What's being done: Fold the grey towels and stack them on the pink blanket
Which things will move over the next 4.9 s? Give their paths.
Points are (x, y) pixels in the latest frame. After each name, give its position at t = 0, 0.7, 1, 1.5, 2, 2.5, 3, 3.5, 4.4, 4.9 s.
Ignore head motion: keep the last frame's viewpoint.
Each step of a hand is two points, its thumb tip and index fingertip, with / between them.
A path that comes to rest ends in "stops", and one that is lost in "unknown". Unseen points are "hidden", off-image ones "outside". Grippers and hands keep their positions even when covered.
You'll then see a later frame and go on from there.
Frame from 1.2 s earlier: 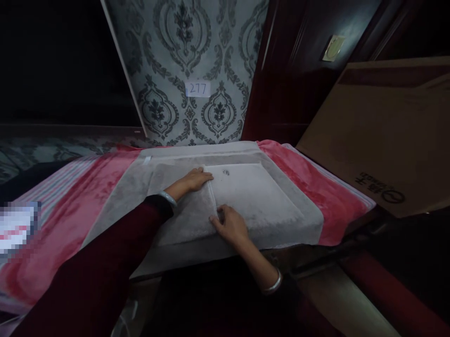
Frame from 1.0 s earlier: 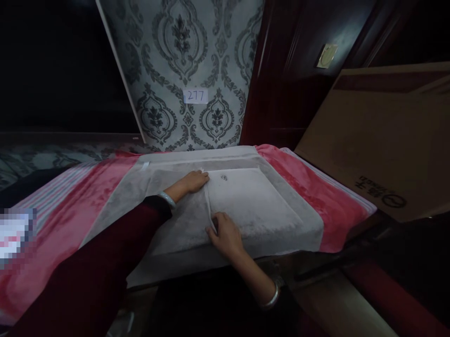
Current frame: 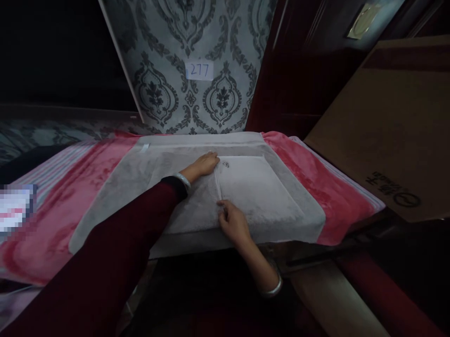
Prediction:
grey plush towel: (191, 200) (184, 202) (180, 195) stops
grey plush towel: (255, 187) (255, 187) (255, 187) (255, 187) (255, 187) (255, 187) (255, 187) (255, 187) (249, 188) (213, 181)
left hand: (213, 163)/(216, 165) (214, 188)/(217, 175) (206, 192)/(209, 178) (163, 216)/(168, 199) (143, 242)/(147, 216) (131, 240)/(143, 215) (175, 199)/(172, 183) (173, 198)/(173, 184) (205, 197)/(210, 184) (198, 167)/(199, 167)
right hand: (222, 212)/(217, 203) (222, 214)/(219, 200) (219, 204)/(217, 191) (198, 212)/(200, 195) (199, 213)/(200, 195) (197, 212)/(199, 196) (192, 185)/(195, 172) (231, 182)/(233, 171) (275, 181)/(271, 175) (186, 201)/(180, 192)

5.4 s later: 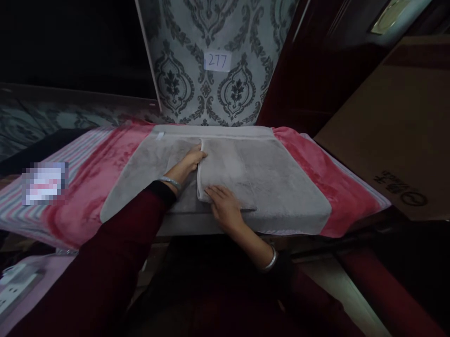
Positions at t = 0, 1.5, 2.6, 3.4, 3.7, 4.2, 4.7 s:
grey plush towel: (225, 175) (212, 174) (214, 175) (213, 176) (213, 178) (214, 176) (212, 172)
right hand: (212, 202)/(201, 191) (239, 208)/(229, 192) (239, 210)/(234, 213) (241, 211)/(235, 213) (240, 212)/(236, 212) (240, 211)/(235, 213) (233, 197)/(227, 188)

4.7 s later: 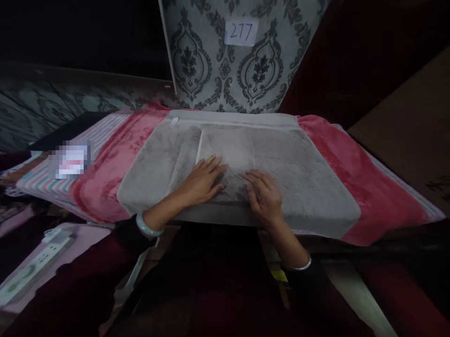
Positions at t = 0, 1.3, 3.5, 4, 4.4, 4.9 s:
grey plush towel: (188, 156) (188, 156) (192, 166) (196, 158) (194, 156) (191, 166)
grey plush towel: (225, 161) (223, 161) (242, 116) (236, 159) (234, 157) (236, 168)
left hand: (220, 185)/(224, 167) (215, 205)/(221, 205) (177, 98)/(187, 94) (190, 148)/(190, 139) (175, 159)/(171, 153) (173, 171)/(170, 162)
right hand: (246, 189)/(239, 178) (238, 189)/(226, 184) (269, 162)/(280, 159) (272, 181)/(272, 176) (237, 167)/(241, 157) (246, 178)/(243, 171)

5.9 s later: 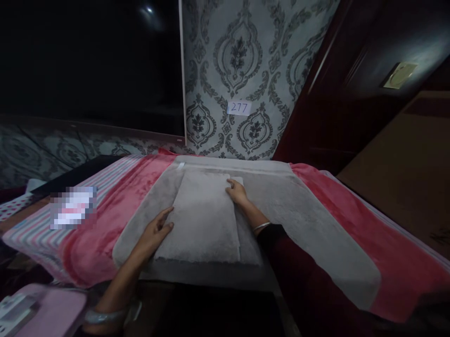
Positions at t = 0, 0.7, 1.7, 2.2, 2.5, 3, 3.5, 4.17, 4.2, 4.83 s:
left hand: (179, 223)/(175, 209) (176, 217)/(174, 207) (187, 187)/(181, 186) (182, 216)/(174, 201) (178, 215)/(175, 204) (174, 221)/(169, 204) (200, 236)/(200, 215) (224, 188)/(224, 179) (225, 186)/(224, 178) (220, 176)/(221, 175)
right hand: (227, 190)/(226, 180) (226, 187)/(223, 176) (224, 186)/(224, 178) (228, 213)/(227, 198) (226, 223)/(224, 207) (230, 228)/(226, 212) (208, 236)/(208, 216) stops

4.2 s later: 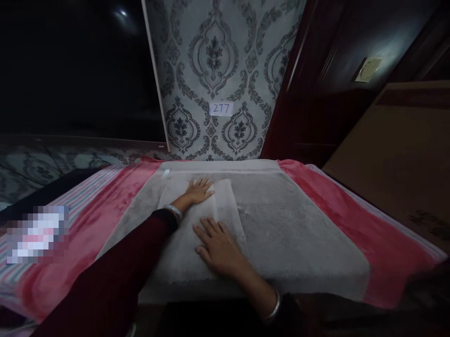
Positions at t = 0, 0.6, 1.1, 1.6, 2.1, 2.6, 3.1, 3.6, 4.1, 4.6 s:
grey plush towel: (186, 229) (188, 226) (180, 231) (183, 232) (185, 232) (186, 231) (190, 230) (182, 233) (170, 239) (122, 245)
left hand: (212, 191)/(212, 183) (208, 181)/(208, 180) (192, 179)/(192, 182) unknown
right hand: (195, 249)/(193, 227) (195, 249)/(193, 227) (209, 237)/(205, 219) (186, 267)/(181, 239) (236, 244)/(234, 227) (237, 240)/(241, 223) stops

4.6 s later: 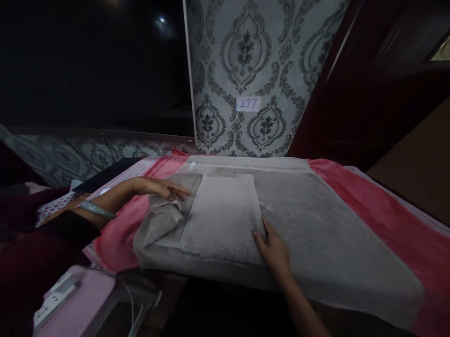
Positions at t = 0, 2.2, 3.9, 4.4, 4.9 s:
grey plush towel: (160, 217) (174, 192) stops
grey plush towel: (224, 217) (231, 213) (245, 212) (236, 213) (237, 210)
left hand: (177, 200)/(185, 196) (205, 211)/(207, 209) (227, 180)/(227, 180) (214, 178)/(213, 178) unknown
right hand: (257, 231)/(261, 219) (199, 252)/(200, 216) (247, 251)/(229, 231) (226, 243)/(212, 231) (220, 240)/(207, 228)

